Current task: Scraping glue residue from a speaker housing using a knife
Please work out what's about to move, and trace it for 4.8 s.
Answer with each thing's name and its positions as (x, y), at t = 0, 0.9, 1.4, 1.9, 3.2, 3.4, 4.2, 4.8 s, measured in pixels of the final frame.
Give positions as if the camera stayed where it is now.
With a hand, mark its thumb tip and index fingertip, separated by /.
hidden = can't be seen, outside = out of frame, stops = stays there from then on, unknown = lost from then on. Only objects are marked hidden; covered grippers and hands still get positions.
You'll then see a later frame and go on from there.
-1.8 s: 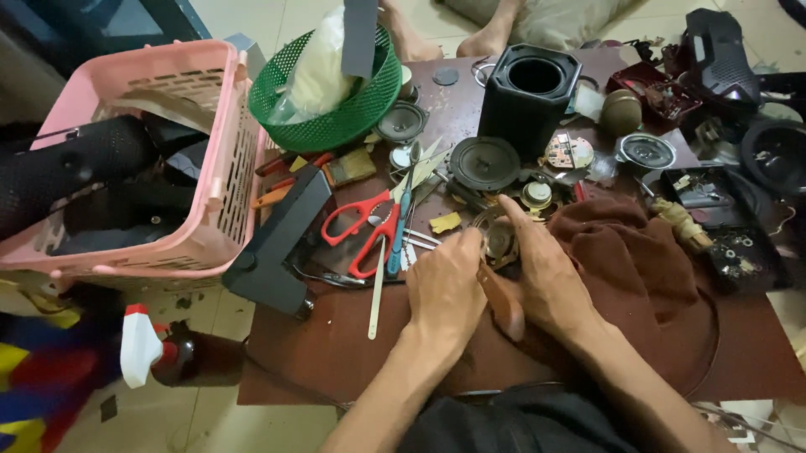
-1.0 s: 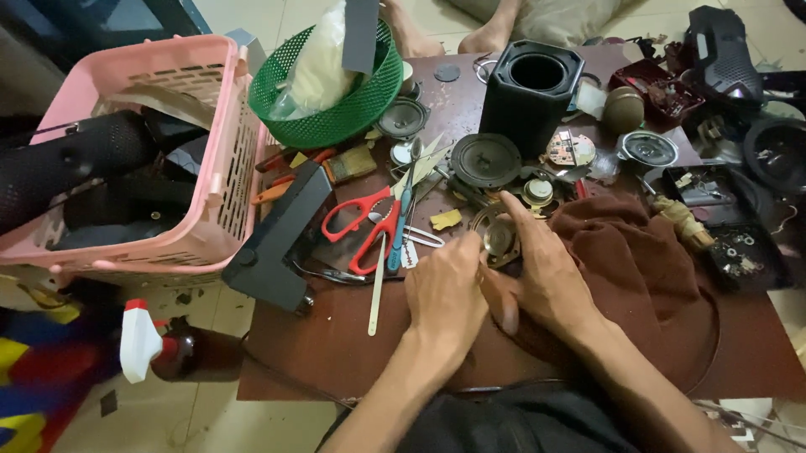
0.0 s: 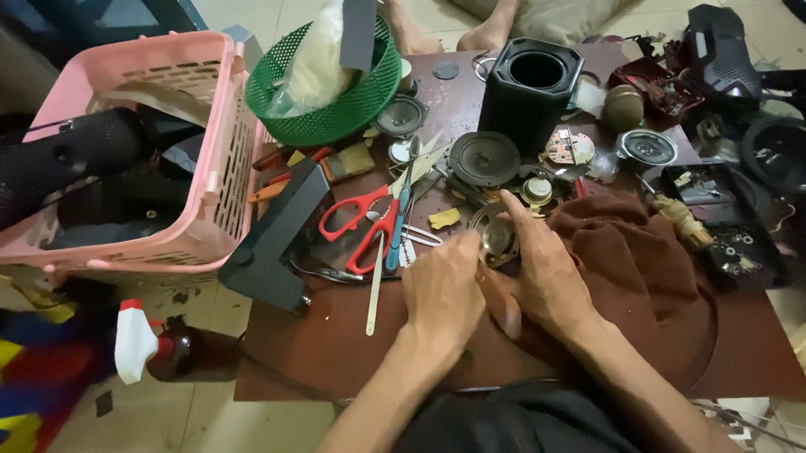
wooden-handled knife: (495, 288) (386, 248) (384, 234) (384, 237) (399, 249) (405, 252) stops
left hand: (468, 265)/(470, 261) (455, 253)/(452, 252) (454, 245)/(452, 245) (455, 247)/(452, 245) (479, 245)/(473, 245) (476, 244)/(471, 245) (470, 249)/(466, 253) (469, 247)/(466, 248)
right hand: (487, 271)/(505, 187) (467, 284)/(494, 193) (466, 281)/(494, 192) (469, 282)/(496, 191) (473, 276)/(503, 195) (473, 272)/(500, 198) (473, 269)/(498, 197) (472, 277)/(495, 199)

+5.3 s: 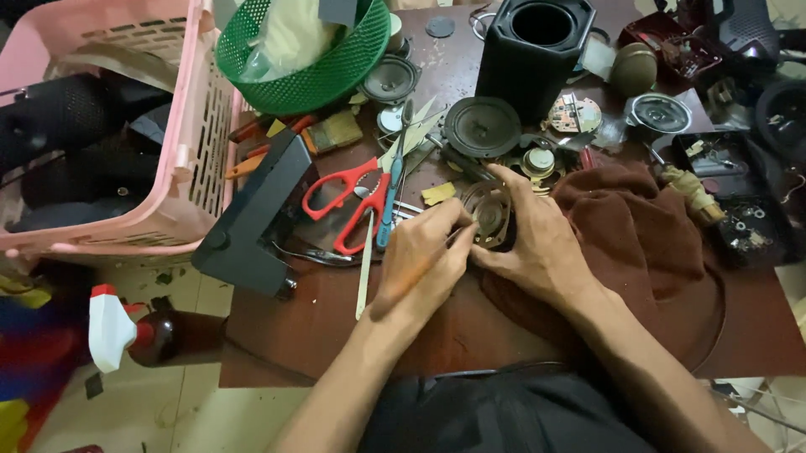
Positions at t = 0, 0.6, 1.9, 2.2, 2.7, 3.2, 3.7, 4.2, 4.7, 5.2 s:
wooden-handled knife: (423, 266) (427, 265) (411, 261) (407, 253) (388, 216) (380, 201) (380, 187) (379, 196) (382, 207) (382, 208)
right hand: (471, 252)/(492, 163) (473, 246)/(493, 159) (474, 249)/(495, 159) (473, 253)/(495, 158) (466, 257)/(492, 163) (463, 253)/(494, 164) (469, 257)/(494, 167) (467, 258)/(495, 167) (476, 259)/(501, 176) (467, 256)/(511, 182)

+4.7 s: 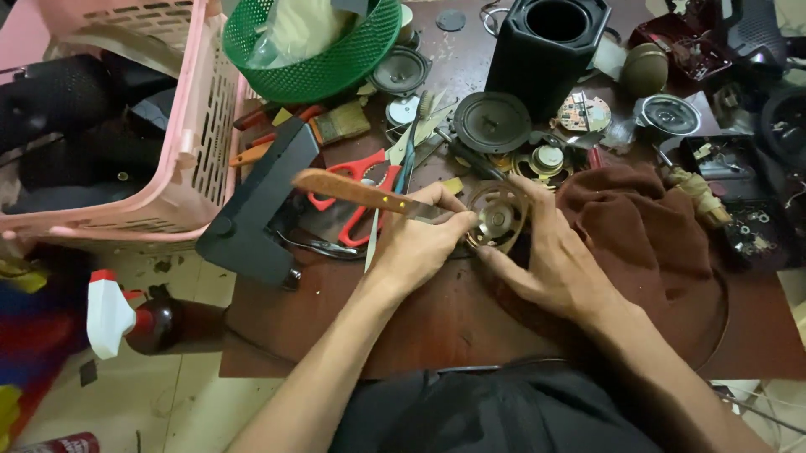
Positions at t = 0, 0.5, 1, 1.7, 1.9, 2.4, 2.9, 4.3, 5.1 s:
wooden-handled knife: (387, 201) (386, 203) (385, 204) (389, 219) (380, 207) (384, 200) (381, 212) (378, 208) (381, 216)
right hand: (480, 255)/(508, 172) (471, 252)/(518, 179) (471, 253)/(518, 185) (472, 255)/(517, 188) (471, 255)/(515, 187) (470, 256)/(516, 183) (464, 268)/(513, 186) (478, 255)/(511, 167) (478, 247)/(515, 162)

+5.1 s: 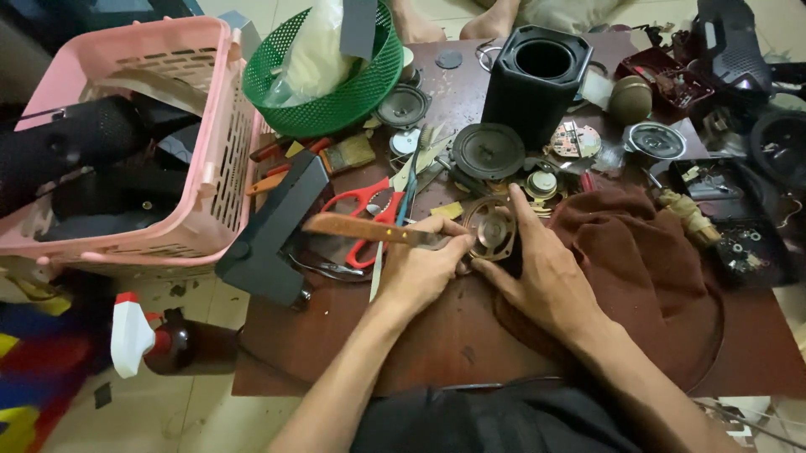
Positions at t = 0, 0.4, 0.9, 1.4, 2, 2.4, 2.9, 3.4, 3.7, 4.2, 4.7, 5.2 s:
wooden-handled knife: (389, 234) (376, 234) (387, 227) (404, 260) (403, 273) (401, 262) (392, 247) (403, 254) (393, 245) stops
left hand: (472, 245)/(471, 241) (467, 230)/(465, 226) (473, 241)/(473, 235) (462, 252)/(470, 242) (479, 254)/(478, 239) (471, 252)/(477, 245) (471, 248)/(483, 238) (474, 238)/(485, 230) (477, 251)/(488, 238) (473, 239)/(482, 227) (467, 232)/(477, 224) (476, 242)/(483, 237)
right hand: (481, 264)/(516, 184) (482, 267)/(528, 196) (489, 267)/(517, 177) (477, 268)/(516, 186) (482, 269)/(511, 187) (480, 266)/(511, 188) (481, 268)/(512, 192) (480, 263)/(512, 188) (486, 267)/(514, 177) stops

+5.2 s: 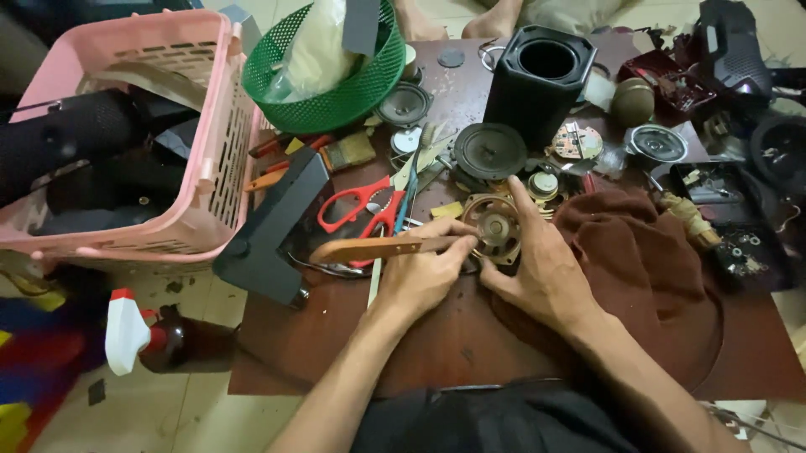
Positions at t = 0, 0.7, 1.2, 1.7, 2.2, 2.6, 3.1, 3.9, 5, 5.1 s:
wooden-handled knife: (397, 245) (397, 251) (403, 254) (398, 250) (394, 231) (392, 231) (399, 240) (393, 227) stops
right hand: (484, 268)/(513, 172) (481, 266)/(507, 184) (481, 272)/(504, 189) (483, 272)/(508, 184) stops

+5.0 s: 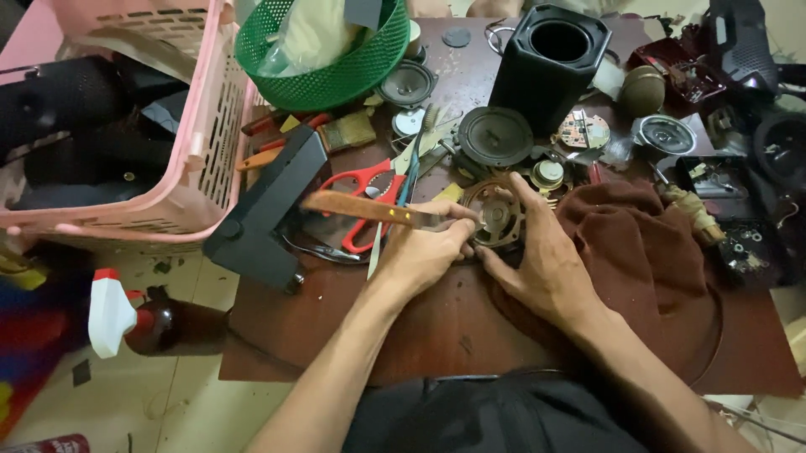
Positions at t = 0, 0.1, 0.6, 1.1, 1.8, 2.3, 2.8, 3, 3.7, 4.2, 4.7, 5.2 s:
wooden-handled knife: (393, 215) (395, 220) (400, 226) (405, 231) (471, 291) (472, 293) (472, 292) (471, 286) (466, 282) (468, 284) (466, 281) (402, 210)
left hand: (469, 229)/(480, 221) (463, 224)/(474, 217) (468, 214)/(477, 206) (470, 218)/(481, 214) (473, 253)/(491, 226) (468, 254)/(491, 227) (475, 235)/(491, 222) (474, 235)/(490, 222) (475, 233)/(486, 224) (478, 237)/(488, 222) (480, 235)/(487, 222) (472, 220)/(482, 214)

